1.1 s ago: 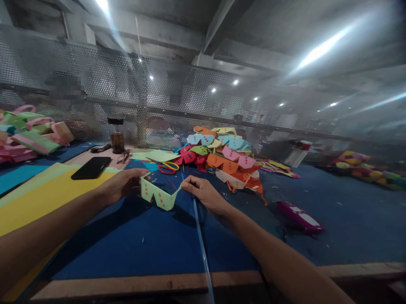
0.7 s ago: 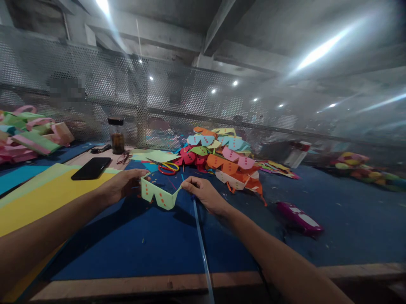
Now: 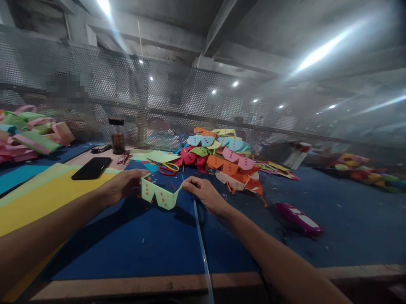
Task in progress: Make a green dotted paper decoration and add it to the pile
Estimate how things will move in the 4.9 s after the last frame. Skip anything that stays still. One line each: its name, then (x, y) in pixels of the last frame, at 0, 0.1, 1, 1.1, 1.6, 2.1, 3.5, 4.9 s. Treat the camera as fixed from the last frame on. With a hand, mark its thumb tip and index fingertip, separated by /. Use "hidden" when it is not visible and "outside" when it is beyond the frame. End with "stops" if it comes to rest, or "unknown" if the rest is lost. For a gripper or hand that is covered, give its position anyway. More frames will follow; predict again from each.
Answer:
green dotted paper glasses: (159, 195) (159, 194) (159, 189) (159, 190) (160, 189) (178, 162) (222, 131) (221, 132)
blue hot glue gun: hidden hidden hidden hidden hidden (205, 198) (205, 198) (216, 196)
right hand: (181, 183)/(183, 191) (182, 182)/(181, 188) (178, 191)/(174, 185) (177, 193)/(174, 188) (177, 189)/(177, 188) (200, 164)/(198, 167) (227, 129)/(232, 125) (221, 198)/(219, 194)

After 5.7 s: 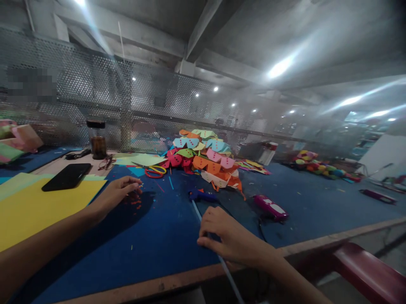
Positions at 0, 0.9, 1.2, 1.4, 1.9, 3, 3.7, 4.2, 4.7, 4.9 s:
green triangular paper sheet: (148, 160) (148, 160) (144, 158) (149, 154) (142, 162) (136, 238) stops
left hand: (144, 185)/(142, 184) (140, 180)/(142, 181) (139, 180)/(141, 181) (137, 179)/(139, 179) (122, 167)/(122, 163) (116, 264)/(125, 262) (116, 264)/(118, 263) (119, 261)/(119, 261) (123, 260)/(119, 262) (125, 257)/(119, 262)
right hand: (197, 242)/(202, 243) (158, 169)/(158, 163) (159, 159)/(158, 154) (159, 150)/(160, 144) (170, 162)/(161, 160) (177, 247)/(170, 249) (167, 249)/(169, 251) (160, 253)/(164, 253) (155, 253)/(160, 254) (154, 252)/(160, 253)

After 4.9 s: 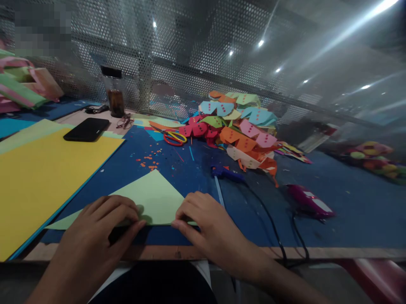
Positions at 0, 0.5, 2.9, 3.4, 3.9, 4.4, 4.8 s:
green triangular paper sheet: (154, 200) (153, 199) (164, 172) stops
blue hot glue gun: (226, 173) (226, 173) (234, 175) (233, 173) (237, 176) stops
left hand: (143, 222)/(137, 223) (139, 220)/(137, 222) (146, 179)/(146, 183) (144, 185)/(144, 188) (147, 183)/(144, 190) (149, 183)/(141, 188) (150, 183)/(141, 188)
right hand: (173, 223)/(178, 225) (173, 221)/(179, 220) (244, 179)/(239, 174) (232, 176)/(226, 169) (176, 193)/(178, 192) (176, 189)/(181, 190) (176, 190)/(181, 190)

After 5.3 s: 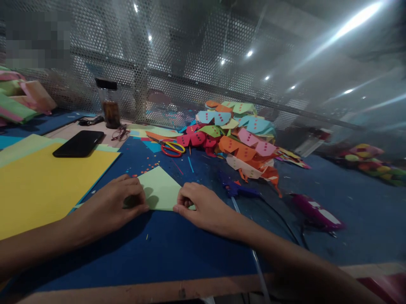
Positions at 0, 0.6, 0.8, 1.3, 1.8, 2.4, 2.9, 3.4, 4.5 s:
left hand: (150, 203)/(139, 208) (151, 203)/(140, 208) (150, 204)/(139, 209) (149, 203)/(154, 210) (142, 203)/(159, 213) (143, 203)/(159, 213) (144, 204)/(164, 209) stops
right hand: (175, 208)/(181, 208) (175, 206)/(181, 208) (175, 207)/(181, 207) (175, 207)/(181, 208) (176, 207)/(182, 208) (182, 206)/(187, 209) (189, 206)/(194, 208) (197, 207)/(199, 209) (181, 204)/(181, 205)

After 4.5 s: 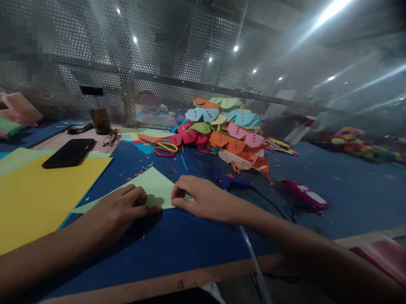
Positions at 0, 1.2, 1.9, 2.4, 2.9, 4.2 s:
left hand: (139, 206)/(161, 211) (125, 203)/(122, 210) (107, 200)/(105, 209) (97, 204)/(93, 211) (96, 203)/(88, 210) (131, 204)/(126, 210)
right hand: (175, 201)/(175, 202) (167, 205)/(169, 205) stops

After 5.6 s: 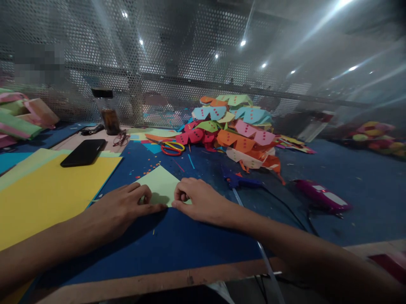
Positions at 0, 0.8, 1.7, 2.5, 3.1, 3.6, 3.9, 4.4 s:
left hand: (141, 205)/(165, 208) (142, 206)/(168, 207) (141, 204)/(169, 207) (143, 205)/(168, 207) (163, 198)/(160, 205) (159, 201)/(160, 205) (156, 201)/(158, 206) (150, 202)/(151, 205)
right hand: (174, 202)/(178, 202) (187, 202)/(187, 203) (210, 202)/(201, 203) (181, 203)/(179, 204) stops

